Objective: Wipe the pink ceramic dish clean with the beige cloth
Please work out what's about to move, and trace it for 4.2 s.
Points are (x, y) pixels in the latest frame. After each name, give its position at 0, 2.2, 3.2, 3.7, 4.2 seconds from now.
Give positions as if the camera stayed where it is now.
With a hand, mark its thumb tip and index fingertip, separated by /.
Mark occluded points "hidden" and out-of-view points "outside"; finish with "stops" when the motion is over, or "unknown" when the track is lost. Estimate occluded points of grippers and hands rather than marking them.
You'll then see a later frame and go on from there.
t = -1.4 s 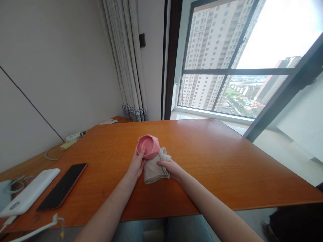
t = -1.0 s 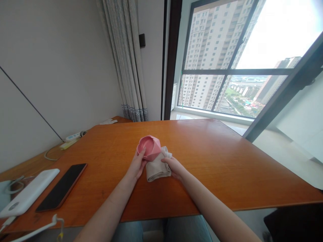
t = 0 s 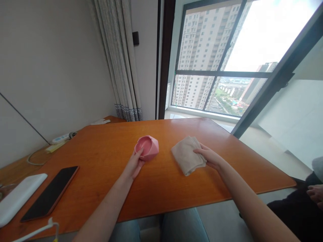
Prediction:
pink faceted ceramic dish: (147, 148) (161, 154) (183, 136) stops
right hand: (192, 151)/(188, 143) (168, 151)/(168, 152) (188, 137)/(188, 137) (187, 135)/(188, 137) (175, 144)/(172, 140)

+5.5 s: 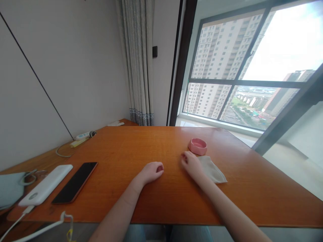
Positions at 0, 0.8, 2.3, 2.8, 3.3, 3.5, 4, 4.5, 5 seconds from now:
pink faceted ceramic dish: (198, 147) hidden (120, 150) stops
beige cloth: (210, 169) (210, 169) (204, 170) (194, 168) (121, 173) (106, 180) stops
left hand: (163, 172)/(162, 173) (162, 172)/(163, 173) (113, 148)/(113, 152) (115, 148)/(114, 153) (113, 171)/(114, 163) (97, 179)/(98, 167) (143, 171)/(147, 169) (167, 174)/(169, 173) (166, 174)/(168, 173)

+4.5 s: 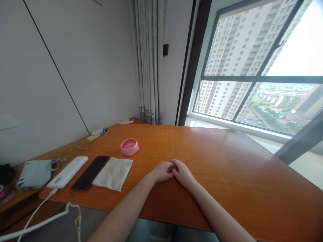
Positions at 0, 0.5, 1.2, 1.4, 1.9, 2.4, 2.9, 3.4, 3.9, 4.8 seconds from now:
pink faceted ceramic dish: (129, 147) (129, 147) (129, 147) (129, 147) (129, 147) (132, 145) (167, 158) (173, 167) stops
beige cloth: (114, 173) (114, 173) (114, 173) (114, 173) (114, 173) (114, 173) (114, 173) (114, 173) (114, 173) (168, 156)
left hand: (174, 173)/(176, 172) (173, 173)/(175, 172) (172, 172)/(174, 172) (171, 172)/(176, 171) (126, 144)/(121, 142) (127, 146)/(127, 148) (159, 154)/(159, 157) (166, 161)/(165, 164) (146, 156)/(146, 158) (162, 147)/(162, 136)
right hand: (175, 170)/(170, 168) (174, 169)/(170, 168) (173, 168)/(170, 168) (173, 168)/(169, 168) (172, 167)/(168, 165) (172, 167)/(168, 167) (180, 155)/(176, 153) (181, 161)/(175, 157) (180, 160)/(176, 157) (185, 153)/(181, 147)

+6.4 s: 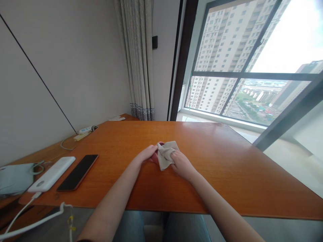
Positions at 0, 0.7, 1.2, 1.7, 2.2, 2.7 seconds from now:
pink faceted ceramic dish: (160, 155) (160, 157) (163, 149) (162, 154) (166, 148) (164, 153)
left hand: (160, 147)/(160, 153) (158, 150)/(158, 153) (160, 146)/(159, 144) (160, 148)/(161, 148) (162, 146)/(162, 142) (160, 148)/(162, 147)
right hand: (171, 162)/(165, 159) (161, 168)/(161, 167) (160, 158)/(159, 157) (162, 165)/(158, 162) (163, 158)/(160, 154) (165, 164)/(158, 160)

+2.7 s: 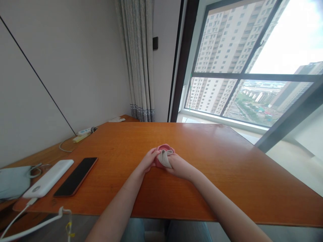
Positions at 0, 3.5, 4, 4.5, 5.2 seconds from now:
pink faceted ceramic dish: (165, 156) (166, 163) (168, 152) (166, 157) (166, 160)
beige cloth: (166, 159) (170, 170) (168, 156) (167, 162) (190, 151)
left hand: (161, 151)/(163, 149) (164, 156)/(168, 155) (162, 151)/(168, 149) (162, 153)/(166, 153) (161, 154)/(165, 154)
right hand: (167, 167)/(159, 163) (171, 173)/(166, 175) (167, 161)/(161, 155) (166, 168)/(160, 163) (187, 159)/(182, 154)

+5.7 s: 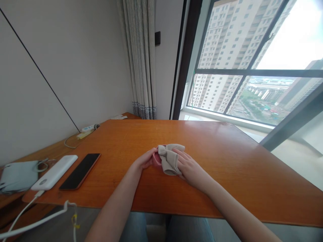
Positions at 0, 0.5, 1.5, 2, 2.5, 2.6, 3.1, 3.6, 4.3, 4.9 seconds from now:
pink faceted ceramic dish: (163, 159) (170, 150) (166, 154) (167, 151) (167, 147) (166, 148) (168, 156) (168, 155) (165, 147) (168, 153)
beige cloth: (171, 159) (171, 153) (173, 153) (174, 148) (172, 149) (171, 150) (177, 148) (178, 147) (175, 148) (176, 150)
left hand: (160, 149)/(165, 150) (165, 147)/(167, 144) (161, 147)/(165, 141) (158, 143)/(166, 142) (160, 143)/(164, 138) (162, 144)/(165, 138) (165, 153)/(168, 146) (160, 144)/(168, 147) (158, 142)/(164, 142) (163, 150)/(165, 141)
right hand: (175, 168)/(167, 160) (172, 156)/(169, 156) (177, 159)/(172, 150) (179, 157)/(173, 151) (177, 159)/(170, 153) (176, 160)/(169, 155) (184, 157)/(178, 156) (183, 157)/(179, 157) (180, 160)/(174, 156) (181, 158)/(177, 158)

